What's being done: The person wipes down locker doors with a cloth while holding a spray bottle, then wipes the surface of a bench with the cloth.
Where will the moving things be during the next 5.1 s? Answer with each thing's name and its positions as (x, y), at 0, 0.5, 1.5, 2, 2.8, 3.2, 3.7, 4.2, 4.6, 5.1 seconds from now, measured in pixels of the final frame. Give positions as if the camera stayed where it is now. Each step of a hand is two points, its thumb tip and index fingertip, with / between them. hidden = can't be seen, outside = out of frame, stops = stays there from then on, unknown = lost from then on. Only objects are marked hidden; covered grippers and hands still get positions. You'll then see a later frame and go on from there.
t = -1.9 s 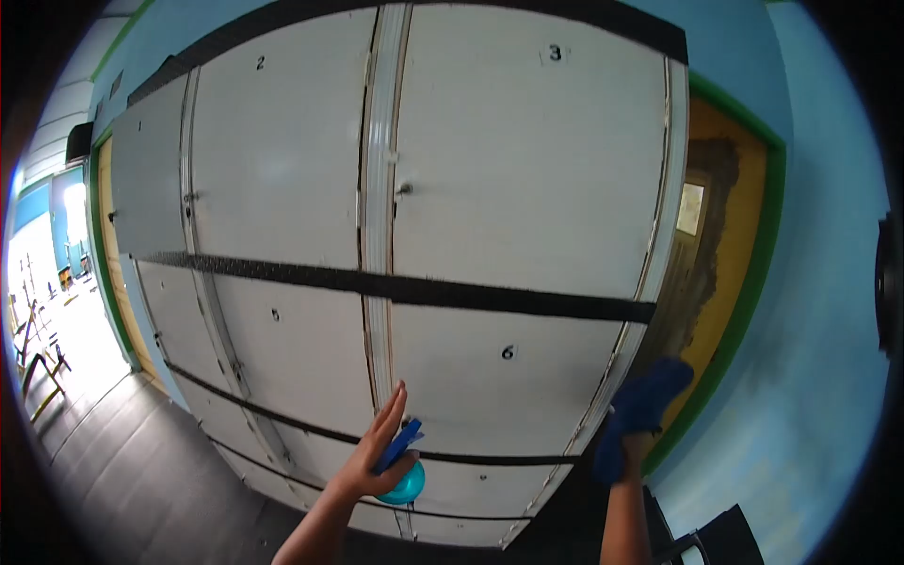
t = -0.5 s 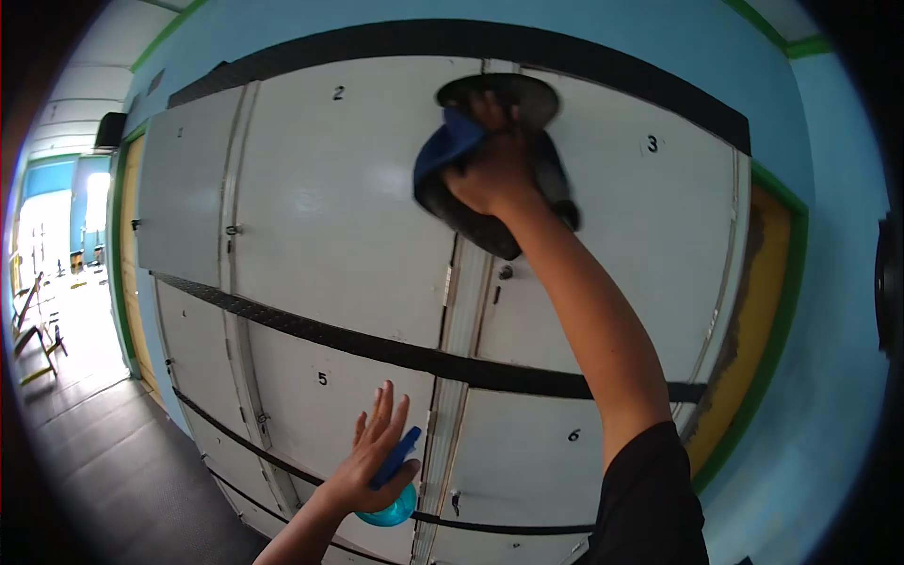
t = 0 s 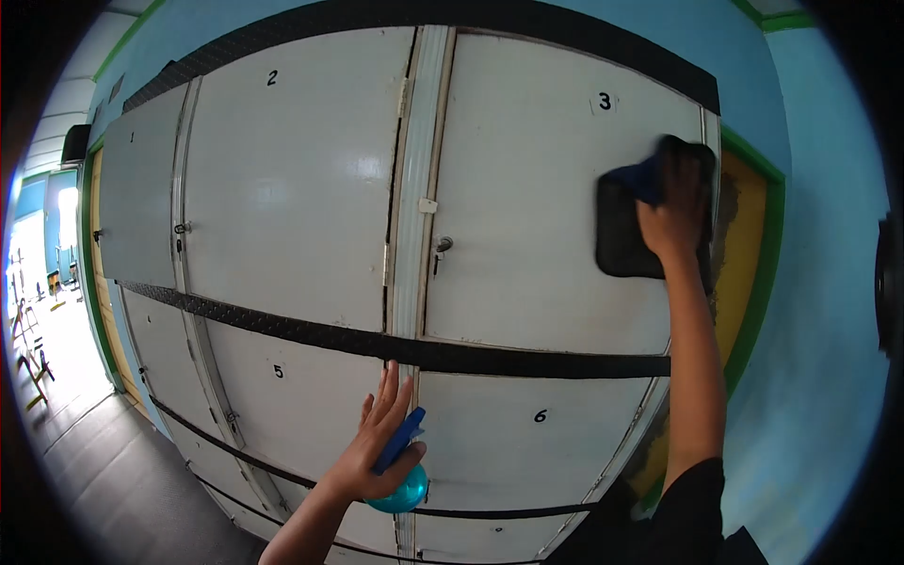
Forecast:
teal spray bottle with blue trigger: (398, 475) (392, 481) (412, 354) (389, 372) (331, 407) (378, 451) (391, 538) outside (374, 555) (385, 553)
blue and dark gray cloth: (650, 206) (516, 240) (510, 325) (686, 347) (498, 203) (611, 426) (712, 446) (537, 423) (429, 457) (600, 460)
left hand: (419, 452)/(409, 379) (408, 462)/(397, 387) (422, 317)/(426, 230) (395, 346)/(403, 256) (331, 396)/(334, 293) (386, 436)/(404, 359) (397, 527)/(407, 466) outside/(353, 512) (374, 547)/(375, 492) (384, 547)/(389, 495)
right hand: (637, 190)/(666, 150) (472, 244)/(487, 186) (453, 334)/(476, 292) (649, 329)/(664, 319) (475, 210)/(466, 186) (591, 422)/(601, 376) (670, 415)/(691, 405) (571, 405)/(559, 399) (414, 455)/(417, 424) (571, 450)/(593, 436)

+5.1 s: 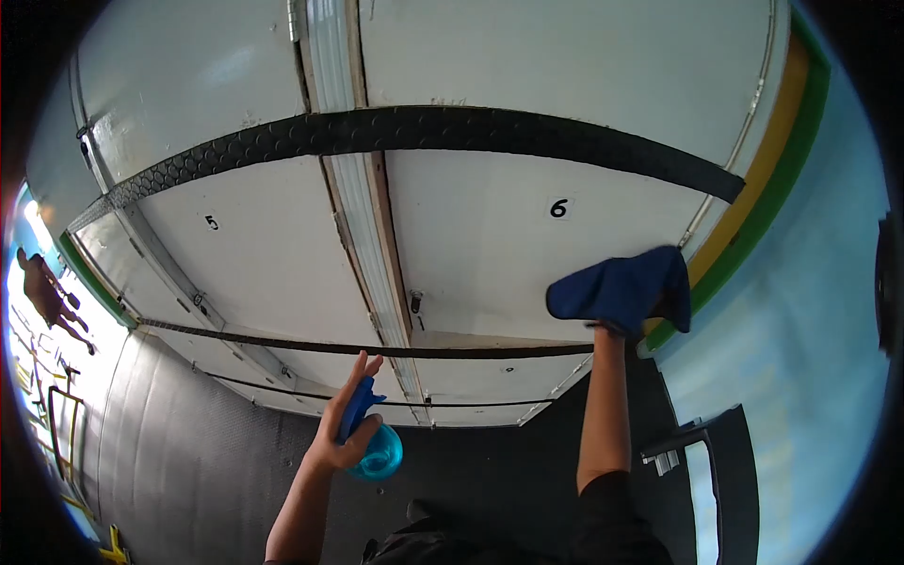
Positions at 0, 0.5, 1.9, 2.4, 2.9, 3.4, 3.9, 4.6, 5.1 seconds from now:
teal spray bottle with blue trigger: (370, 436) (385, 453) (425, 461) (426, 457) (424, 458) (426, 456) stops
blue and dark gray cloth: (626, 292) (468, 316) (585, 357) (432, 388) (542, 384) (467, 396) (446, 415) (482, 422) (483, 428)
left hand: (370, 426)/(364, 354) (382, 444)/(371, 381) (424, 451)/(415, 433) (422, 449)/(414, 432) (421, 450)/(413, 432) (423, 449)/(414, 429) (418, 447)/(409, 427) stops
right hand: (591, 275)/(618, 260) (458, 326)/(454, 309) (567, 338)/(587, 331) (406, 398)/(407, 383) (513, 375)/(522, 369) (468, 401)/(474, 393) (450, 408)/(442, 406) (462, 419)/(465, 413) (477, 427)/(482, 418)

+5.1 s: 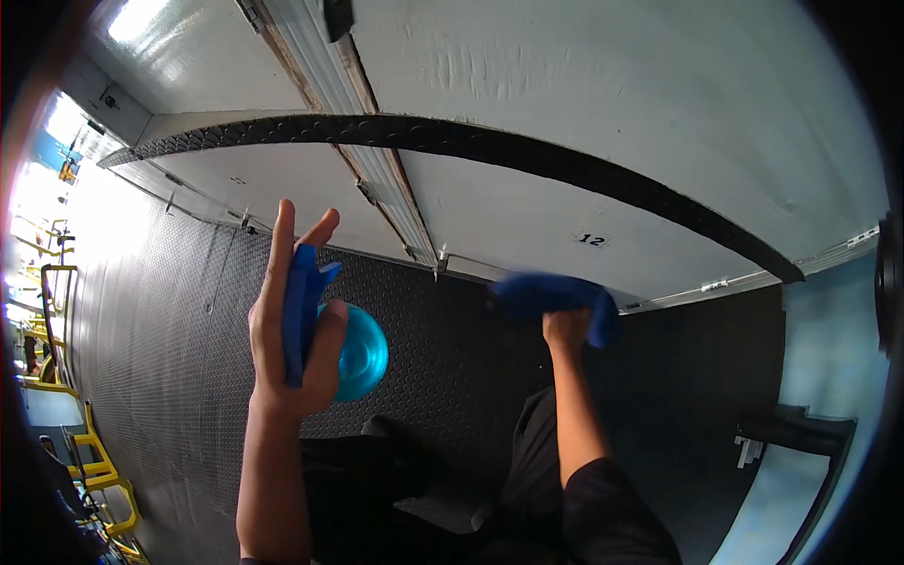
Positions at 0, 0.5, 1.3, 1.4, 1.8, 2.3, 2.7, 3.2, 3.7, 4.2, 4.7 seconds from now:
teal spray bottle with blue trigger: (340, 343) (315, 350) hidden hidden hidden hidden hidden hidden hidden hidden hidden
blue and dark gray cloth: (555, 301) (441, 282) outside hidden hidden hidden hidden hidden hidden hidden hidden
left hand: (334, 321)/(287, 201) (312, 326)/(261, 206) (501, 514)/(519, 457) (497, 554)/(523, 496) unknown
right hand: (543, 295)/(560, 275) (428, 296)/(446, 273) outside/(747, 538) unknown

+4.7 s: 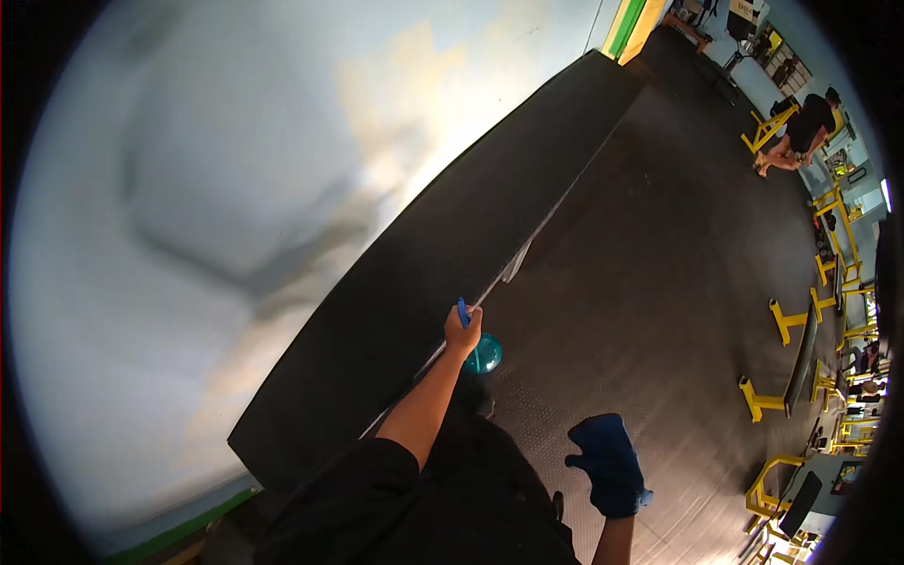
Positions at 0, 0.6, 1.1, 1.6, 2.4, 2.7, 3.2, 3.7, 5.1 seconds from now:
teal spray bottle with blue trigger: (479, 346) (557, 223) (610, 166) (637, 128) (648, 98) (636, 103) (639, 201) (514, 341) (323, 500)
blue and dark gray cloth: (609, 463) (677, 273) (724, 189) (730, 144) (722, 108) (727, 97) (688, 104) (624, 171) (255, 467)
left hand: (477, 310)/(469, 313) (558, 198)/(549, 197) (608, 148)/(600, 148) (631, 115)/(625, 113) (645, 91)/(641, 88) (634, 97)/(629, 91) (625, 187)/(611, 183) (483, 338)/(474, 344) (321, 499)/(312, 499)
right hand: (578, 460)/(580, 436) (661, 274)/(662, 252) (708, 189)/(706, 176) (716, 143)/(714, 134) (711, 108)/(706, 102) (716, 97)/(713, 90) (678, 112)/(674, 107) (611, 184)/(606, 182) (262, 471)/(242, 473)

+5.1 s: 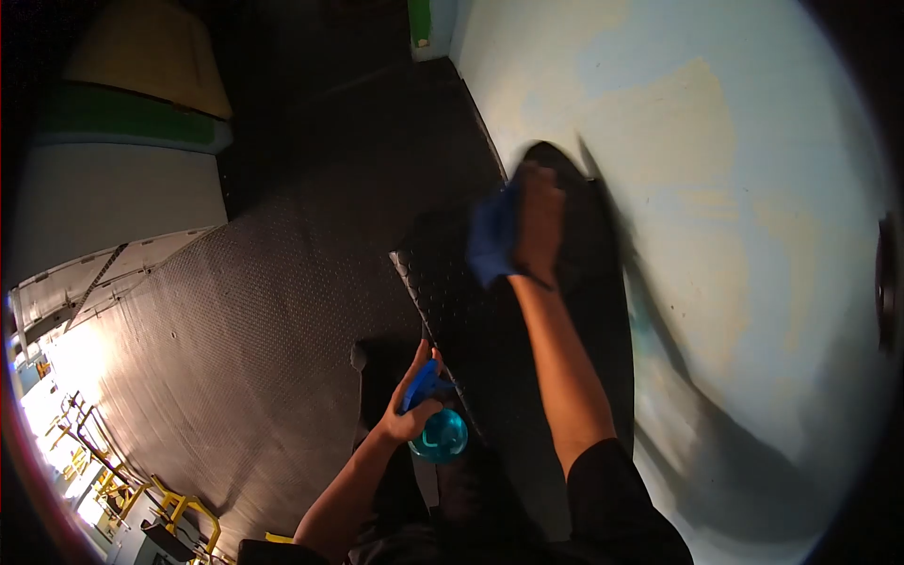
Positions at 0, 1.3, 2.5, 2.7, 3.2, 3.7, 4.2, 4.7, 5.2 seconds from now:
teal spray bottle with blue trigger: (434, 422) (407, 475) (463, 505) (474, 518) (496, 535) (500, 529) (492, 538) (499, 555) (514, 549)
blue and dark gray cloth: (523, 223) (585, 344) (531, 458) (594, 440) (541, 482) (554, 473) (606, 461) (566, 513) (548, 508)
left hand: (433, 408)/(424, 344) (399, 470)/(384, 419) (454, 507)/(443, 469) (468, 515)/(457, 480) (489, 533)/(470, 509) (495, 523)/(486, 505) (487, 533)/(476, 518) (493, 550)/(484, 540) (508, 546)/(499, 534)
right hand: (505, 222)/(524, 173) (562, 338)/(602, 302) (506, 462)/(519, 442) (578, 436)/(606, 415) (526, 489)/(531, 473) (529, 479)/(552, 460) (594, 460)/(619, 448) (561, 513)/(568, 506) (536, 513)/(544, 502)

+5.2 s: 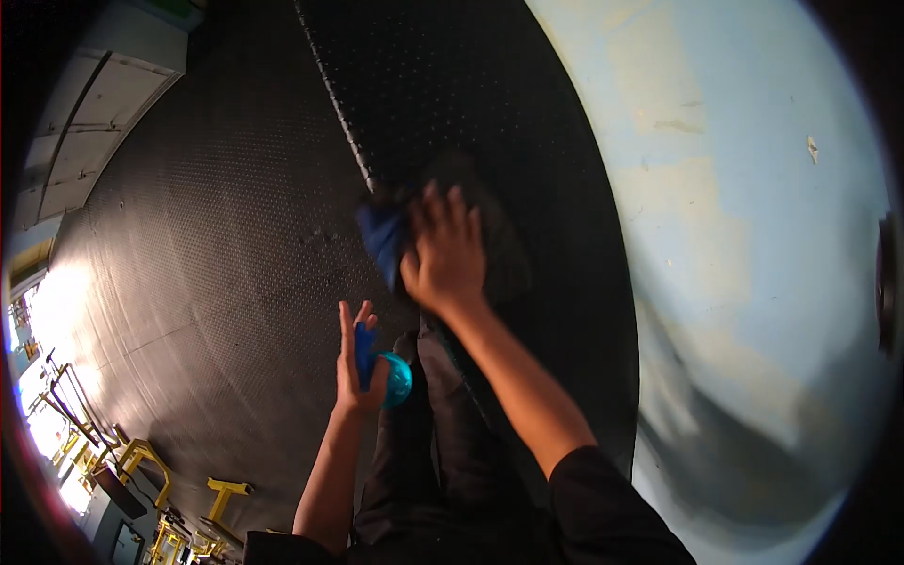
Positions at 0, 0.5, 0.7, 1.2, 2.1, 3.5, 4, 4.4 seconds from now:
teal spray bottle with blue trigger: (386, 373) (402, 380) (410, 399) (399, 474) (444, 484) (487, 540) (515, 532) (533, 531)
blue and dark gray cloth: (441, 237) (576, 257) (524, 260) (578, 358) (609, 357) (578, 482) (551, 489) (619, 465)
left hand: (376, 366)/(343, 301) (393, 379)/(363, 309) (401, 396)/(373, 332) (390, 466)/(362, 427) (435, 479)/(423, 435) (483, 536)/(488, 514) (508, 525)/(514, 509) (528, 525)/(535, 508)
right hand: (417, 251)/(425, 205) (557, 263)/(585, 218) (485, 271)/(519, 224) (570, 352)/(587, 326) (595, 355)/(622, 334) (576, 477)/(595, 466) (537, 497)/(549, 482) (607, 465)/(625, 453)

